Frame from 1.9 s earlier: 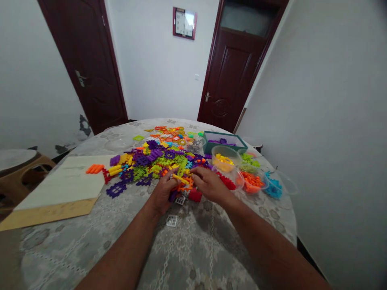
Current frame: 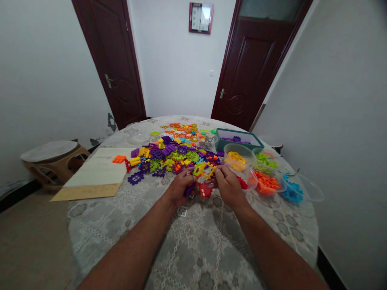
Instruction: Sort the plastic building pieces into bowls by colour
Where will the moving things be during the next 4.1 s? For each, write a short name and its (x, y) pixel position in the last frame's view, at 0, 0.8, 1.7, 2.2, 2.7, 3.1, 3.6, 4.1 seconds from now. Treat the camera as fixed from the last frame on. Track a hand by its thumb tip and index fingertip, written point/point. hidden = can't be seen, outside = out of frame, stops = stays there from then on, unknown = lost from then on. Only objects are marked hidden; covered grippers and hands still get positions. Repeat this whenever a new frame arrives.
yellow square frame: (207, 170) (240, 158) hidden hidden hidden hidden hidden hidden
lime green building piece: (198, 170) (199, 170) (277, 151) hidden hidden hidden hidden hidden
orange building piece: hidden hidden (205, 184) (202, 182) (198, 183) (240, 159) (267, 178) hidden
left hand: (199, 179)/(197, 169) (197, 179)/(195, 168) (204, 183)/(204, 175) (199, 175)/(203, 172) (196, 171)/(202, 171) stops
right hand: (214, 169)/(212, 173) (252, 156)/(248, 152) (279, 156)/(281, 149) (248, 161)/(242, 156) (207, 181)/(201, 181) (248, 161)/(241, 159) (275, 164)/(271, 159) (210, 192)/(202, 187)

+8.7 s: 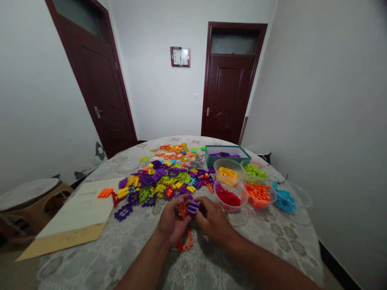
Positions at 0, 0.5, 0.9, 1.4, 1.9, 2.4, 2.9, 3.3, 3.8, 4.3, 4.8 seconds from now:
purple ridged block: (193, 208) (197, 198) (201, 195) (218, 187) hidden hidden hidden hidden hidden hidden hidden
orange square frame: (183, 209) (183, 210) (187, 207) (188, 203) (189, 203) (192, 204) (202, 194) (204, 188) (204, 191) (212, 187) (250, 175)
left hand: (184, 200)/(188, 196) (183, 203)/(188, 194) (186, 195)/(189, 191) (192, 207)/(191, 194) (190, 206)/(191, 192) (192, 205)/(194, 193) (196, 205)/(193, 190) (193, 201)/(189, 189) (191, 200)/(190, 192) (187, 195)/(187, 193) (189, 196)/(187, 194)
right hand: (199, 213)/(193, 203) (201, 203)/(199, 194) (206, 199)/(201, 189) (222, 187)/(217, 182) (223, 167)/(219, 164) (198, 211)/(192, 208) (207, 195)/(206, 197) (210, 191)/(208, 189) (209, 193)/(208, 189) (222, 187)/(218, 184) (257, 175)/(254, 172)

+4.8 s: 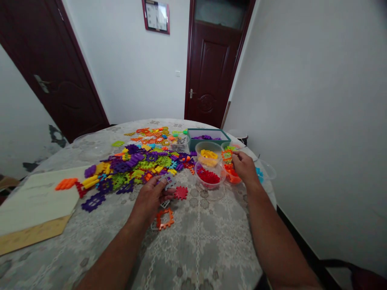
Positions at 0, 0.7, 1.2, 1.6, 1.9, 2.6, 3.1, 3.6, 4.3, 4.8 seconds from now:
orange square frame: (164, 219) (164, 219) (164, 219) (164, 219) (164, 219) (164, 219) (163, 213) (159, 205) (143, 192) (143, 194)
red square tile: (181, 193) (181, 193) (181, 193) (181, 193) (181, 193) (175, 197) (171, 200) (170, 200) (165, 209) (152, 201)
orange square frame: (228, 156) (230, 169) hidden hidden hidden hidden hidden hidden hidden hidden
grey square tile: (166, 181) (172, 185) (182, 188) (183, 145) (180, 145) hidden hidden hidden hidden hidden
left hand: (168, 180)/(166, 178) (173, 185)/(172, 178) (180, 190)/(180, 190) (169, 187)/(172, 187) (163, 185)/(168, 183) (170, 234)/(161, 195) (166, 210)/(164, 196) (160, 205)/(161, 197) (147, 195)/(149, 189) (147, 194)/(150, 190)
right hand: (234, 155)/(231, 153) (234, 157)/(230, 154) (189, 188)/(187, 185) (186, 146)/(186, 146) (185, 144)/(181, 143) (180, 203)/(174, 191) (176, 202)/(169, 193) (178, 200)/(172, 199) (173, 207)/(168, 207) (162, 199)/(157, 201)

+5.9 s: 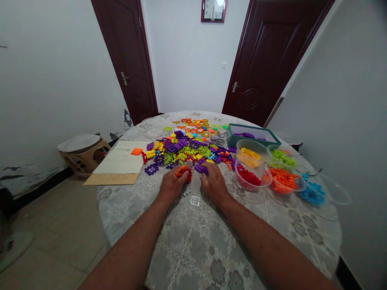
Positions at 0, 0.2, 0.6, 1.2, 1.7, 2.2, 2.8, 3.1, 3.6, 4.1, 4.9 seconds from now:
orange square frame: (183, 171) (181, 170) (179, 168) (180, 169) (182, 168) (199, 167) (203, 170) (205, 172) (197, 164) (198, 167) (204, 168)
red square tile: (187, 176) (187, 175) (186, 175) (186, 175) (187, 176) (200, 173) (202, 180) (203, 184) (198, 176) (200, 176) (205, 177)
purple ridged block: (201, 168) (202, 167) (198, 167) (198, 169) (205, 167) (210, 168) (202, 181) (208, 179) (219, 172) (249, 132) hidden
purple ridged block: hidden hidden hidden hidden hidden hidden hidden (205, 180) (204, 171) (208, 170) (223, 171)
left hand: (188, 172)/(188, 172) (186, 170)/(187, 169) (184, 169)/(184, 167) (184, 170)/(183, 168) (186, 169)/(183, 163) (201, 160)/(201, 161) (201, 166)/(207, 168) (202, 167)/(208, 169) (202, 166)/(199, 162) (203, 166)/(200, 163) (204, 171)/(206, 165)
right hand: (204, 175)/(200, 166) (203, 172)/(203, 161) (196, 169)/(200, 164) (198, 171)/(198, 168) (203, 169)/(203, 168) (207, 168)/(206, 163) (204, 172)/(201, 165) (217, 162)/(210, 161) (214, 176)/(209, 169) (251, 130)/(253, 121) (225, 173)/(224, 168)

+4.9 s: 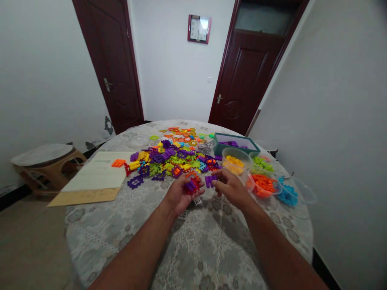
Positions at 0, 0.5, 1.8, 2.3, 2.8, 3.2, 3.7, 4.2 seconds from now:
orange square frame: (192, 179) (196, 176) (195, 180) (199, 184) (204, 186) (204, 188) (197, 182) (199, 182)
red square tile: (193, 188) (196, 186) (197, 190) (198, 190) (201, 193) (201, 193) (198, 188) (197, 185)
purple ridged block: (211, 180) (219, 189) hidden hidden hidden hidden hidden hidden
purple ridged block: (190, 186) (193, 179) (202, 183) (235, 138) hidden hidden hidden hidden
grey square tile: hidden hidden hidden hidden (211, 183) (208, 178) (219, 175) (237, 166)
left hand: (192, 182)/(194, 175) (194, 188)/(194, 175) (201, 184)/(201, 179) (201, 185)/(201, 180) (206, 189)/(207, 180) (207, 189)/(208, 181) (202, 183)/(201, 179) (201, 183)/(199, 177)
right hand: (213, 183)/(211, 177) (222, 188)/(216, 184) (207, 188)/(204, 184) (240, 144)/(238, 142) (211, 181)/(207, 176) (211, 183)/(208, 179) (225, 174)/(222, 171) (245, 165)/(241, 162)

